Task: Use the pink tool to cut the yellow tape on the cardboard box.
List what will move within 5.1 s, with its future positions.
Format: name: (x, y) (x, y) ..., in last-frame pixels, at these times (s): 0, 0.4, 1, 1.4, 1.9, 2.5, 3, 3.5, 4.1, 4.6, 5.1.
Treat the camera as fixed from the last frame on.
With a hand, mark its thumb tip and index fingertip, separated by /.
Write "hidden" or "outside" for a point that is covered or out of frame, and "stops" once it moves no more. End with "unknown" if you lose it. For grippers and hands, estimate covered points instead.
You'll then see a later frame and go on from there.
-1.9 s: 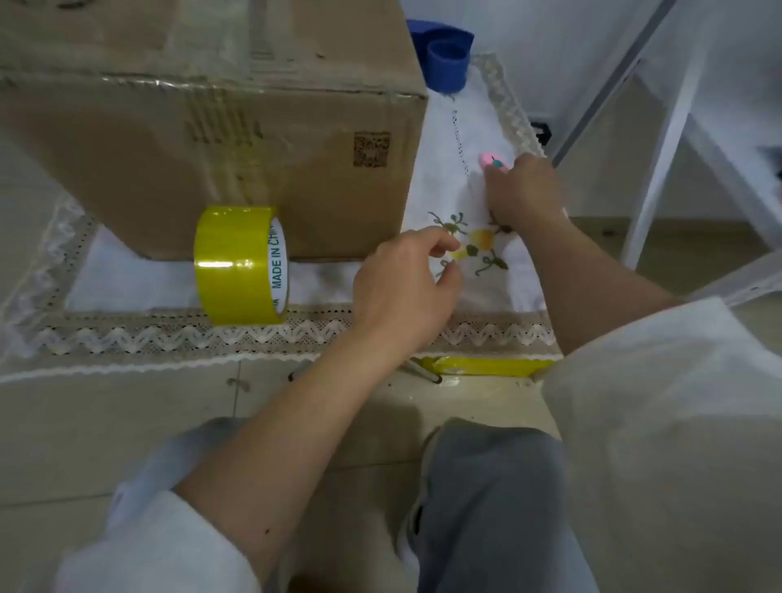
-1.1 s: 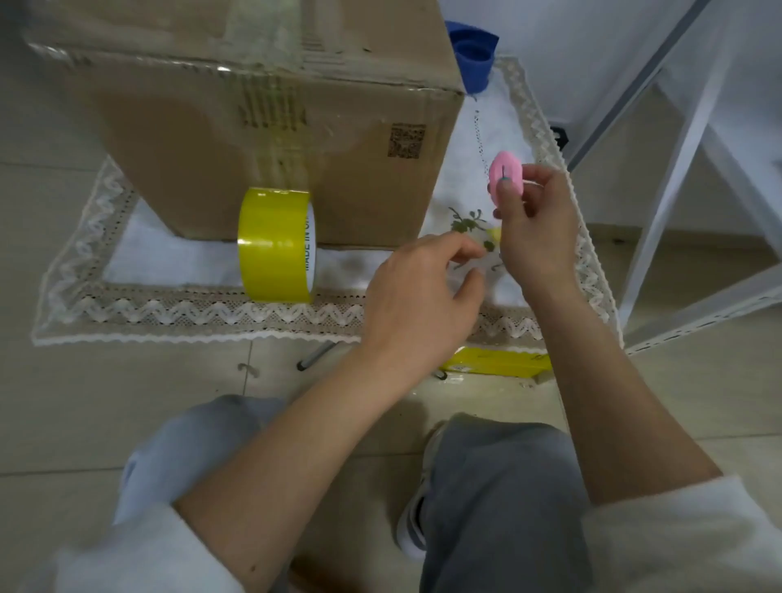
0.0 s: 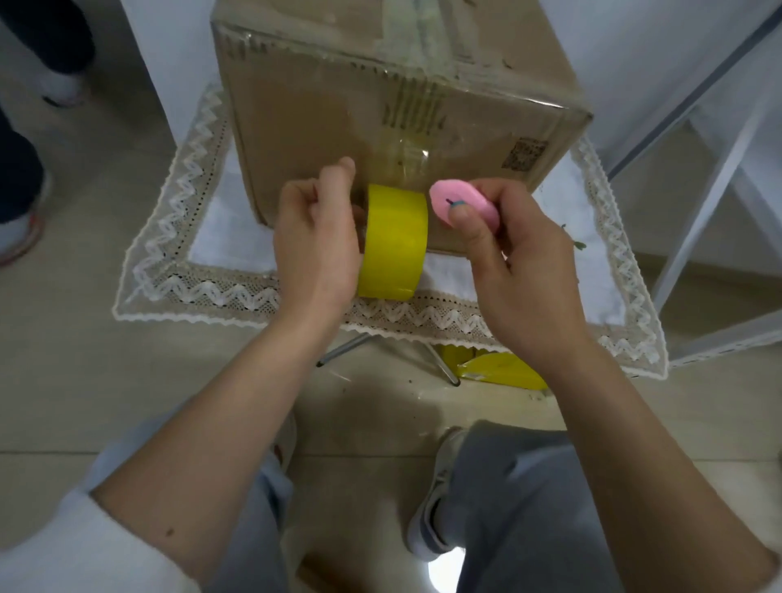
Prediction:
small pink cutter: (463, 205) (455, 199) (413, 175) (409, 175) (407, 174) (401, 173) (398, 174) (399, 176) (409, 176) (413, 174) (408, 179)
left hand: (343, 155)/(348, 189) (367, 170)/(368, 211) (388, 187)/(428, 240) (383, 201)/(424, 242) (389, 195)/(354, 184) (380, 189)/(367, 187) (380, 187)/(363, 171) (383, 191)/(348, 173) (381, 196)/(350, 176) (380, 195)/(350, 175) (377, 192)/(380, 172)
right hand: (456, 206)/(451, 198) (443, 194)/(444, 199) (407, 169)/(415, 171) (399, 168)/(413, 170) (400, 169)/(414, 167) (398, 165)/(413, 166) (403, 171)/(414, 170) (403, 175)/(414, 178) (417, 174)/(426, 179) (417, 160)/(429, 170) (405, 168)/(419, 174)

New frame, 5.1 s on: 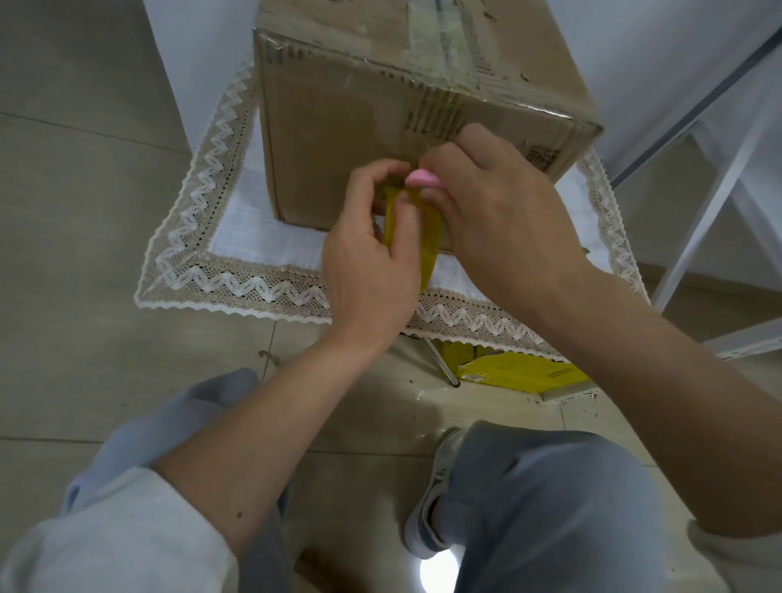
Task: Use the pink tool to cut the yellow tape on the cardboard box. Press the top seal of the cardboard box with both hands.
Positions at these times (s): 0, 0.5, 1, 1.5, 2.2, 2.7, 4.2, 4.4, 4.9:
small pink cutter: (426, 180) (457, 186) (480, 205) (568, 246) (623, 247) (620, 249) (568, 195) stops
roll of yellow tape: (412, 237) (406, 246) (418, 250) (514, 269) (562, 236) stops
left hand: (397, 191)/(400, 173) (401, 203)/(402, 170) (412, 210)/(399, 189) (533, 242)/(515, 222) (566, 261)/(599, 229) (537, 267)/(582, 234) (565, 248)/(589, 225) (557, 238)/(585, 220) (495, 93)/(536, 76)
right hand: (425, 169)/(437, 175) (460, 177)/(474, 183) (477, 199)/(479, 200) (567, 245)/(553, 234) (629, 246)/(626, 234) (628, 247)/(627, 236) (604, 197)/(604, 183) (609, 181)/(602, 166) (648, 82)/(637, 54)

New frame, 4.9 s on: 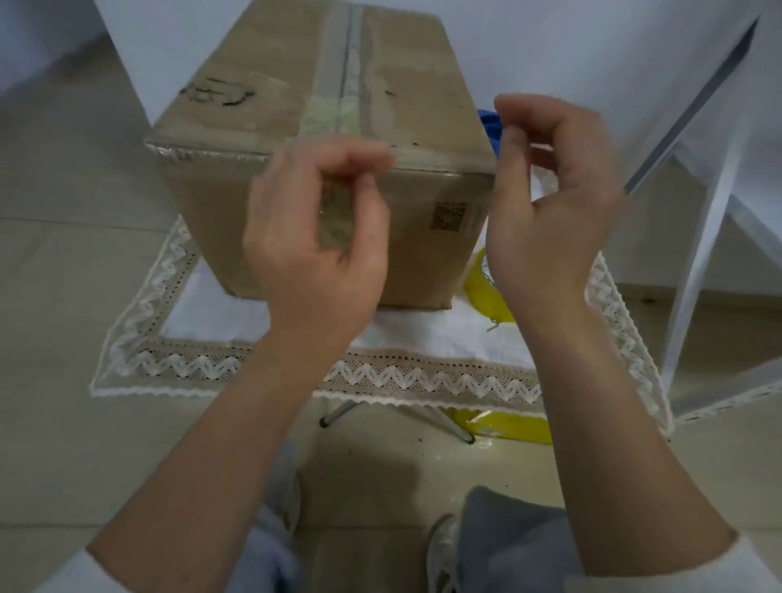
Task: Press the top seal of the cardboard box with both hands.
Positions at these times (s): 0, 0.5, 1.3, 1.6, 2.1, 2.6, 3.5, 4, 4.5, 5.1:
left hand: (356, 171)/(377, 154) (287, 124)/(307, 112) (305, 166)/(314, 135) (316, 184)/(312, 138) (326, 199)/(310, 143) (329, 205)/(310, 147) (321, 251)/(311, 146) (326, 265)/(313, 145) (320, 195)/(313, 142) (332, 237)/(310, 145)
right hand: (523, 135)/(505, 113) (346, 135)/(342, 123) (334, 183)/(346, 140) (342, 189)/(352, 140) (349, 210)/(354, 143) (325, 218)/(350, 145) (311, 222)/(347, 148) (318, 242)/(351, 151) (319, 226)/(351, 150) (324, 252)/(349, 148)

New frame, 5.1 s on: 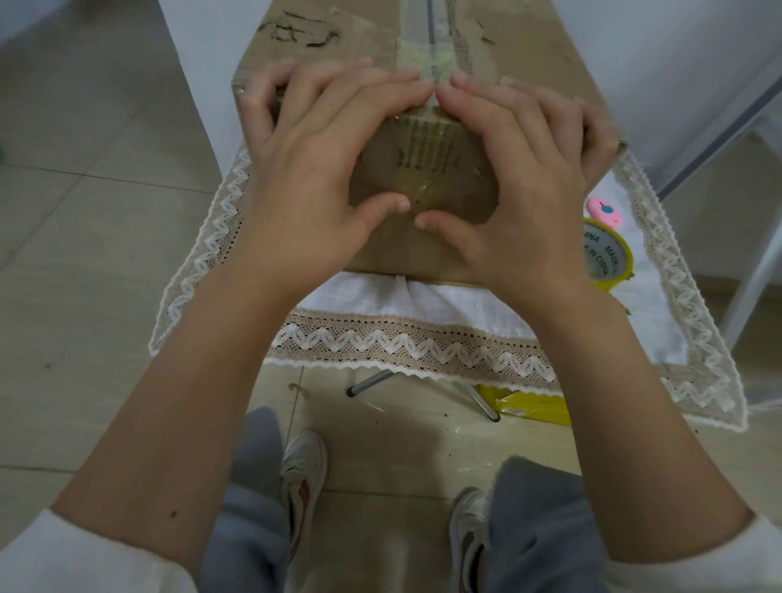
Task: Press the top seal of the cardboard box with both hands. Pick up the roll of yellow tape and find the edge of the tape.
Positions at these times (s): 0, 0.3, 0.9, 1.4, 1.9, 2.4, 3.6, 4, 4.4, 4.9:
left hand: (426, 200)/(412, 90) (437, 210)/(424, 90) (434, 182)/(427, 90) (419, 108)/(425, 86) (415, 113)/(415, 105) (437, 190)/(414, 111) (400, 210)/(421, 92) (613, 244)/(652, 173) (626, 301)/(647, 265) (630, 302)/(613, 269)
right hand: (409, 217)/(453, 96) (413, 166)/(450, 92) (460, 150)/(451, 89) (445, 119)/(445, 95) (452, 120)/(445, 104) (425, 199)/(449, 111) (507, 265)/(538, 125) (634, 323)/(650, 263) (658, 323)/(651, 313) (663, 260)/(652, 251)

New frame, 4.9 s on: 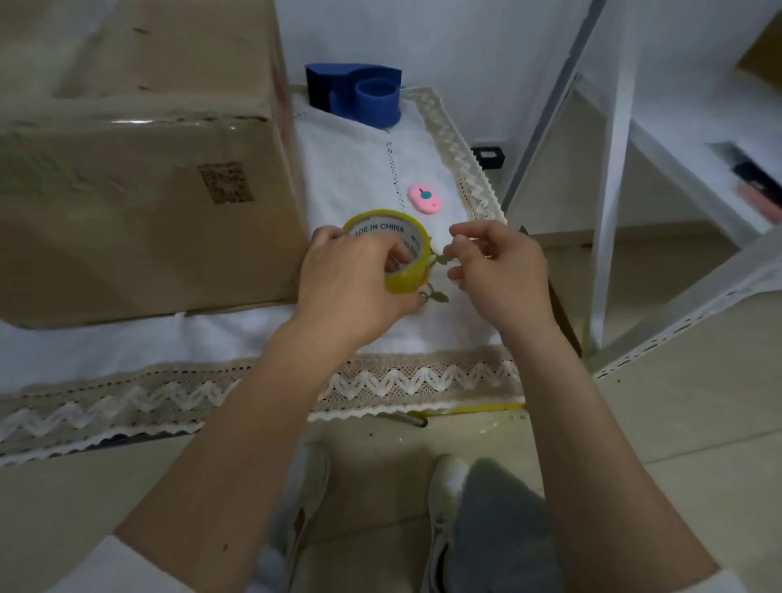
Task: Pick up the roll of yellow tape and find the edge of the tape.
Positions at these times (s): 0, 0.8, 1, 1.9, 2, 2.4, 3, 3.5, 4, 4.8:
roll of yellow tape: (386, 249) (421, 220) (424, 220) (427, 232) (422, 228) (418, 222) (418, 221) (418, 222) (421, 218) (390, 207)
left hand: (432, 291)/(410, 260) (434, 254)/(419, 228) (438, 260)/(423, 233) (439, 262)/(418, 210) (439, 262)/(416, 209) (439, 264)/(414, 214) (444, 262)/(417, 214) (450, 263)/(419, 214) (450, 263)/(419, 215) (418, 239)/(382, 193)
right hand: (461, 238)/(448, 231) (469, 200)/(429, 216) (460, 203)/(429, 222) (441, 237)/(417, 207) (446, 231)/(420, 204) (457, 234)/(423, 204) (452, 234)/(425, 211) (446, 252)/(421, 202) (447, 261)/(423, 207) (443, 221)/(457, 192)

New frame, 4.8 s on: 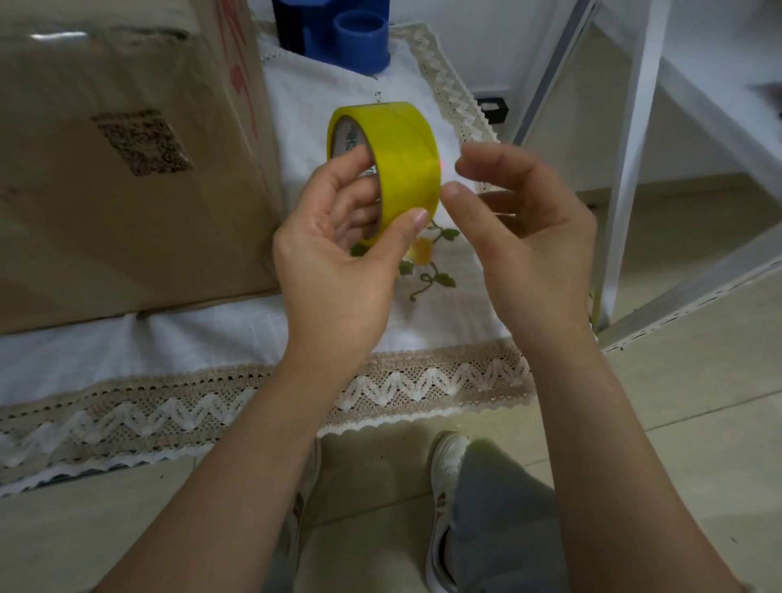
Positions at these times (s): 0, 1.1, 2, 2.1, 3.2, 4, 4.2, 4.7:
roll of yellow tape: (384, 172) (383, 193) (382, 189) (385, 193) (378, 183) (386, 175) (409, 174) (420, 179)
left hand: (421, 214)/(372, 155) (428, 221)/(388, 164) (435, 225)/(399, 153) (432, 225)/(396, 156) (431, 208)/(400, 141) (428, 219)/(398, 155) (440, 236)/(417, 165) (448, 248)/(433, 171)
right hand: (452, 190)/(470, 151) (449, 202)/(445, 208) (453, 191)/(449, 185) (457, 196)/(451, 194) (427, 200)/(432, 177) (424, 200)/(461, 165) (442, 207)/(427, 170) (439, 207)/(413, 193)

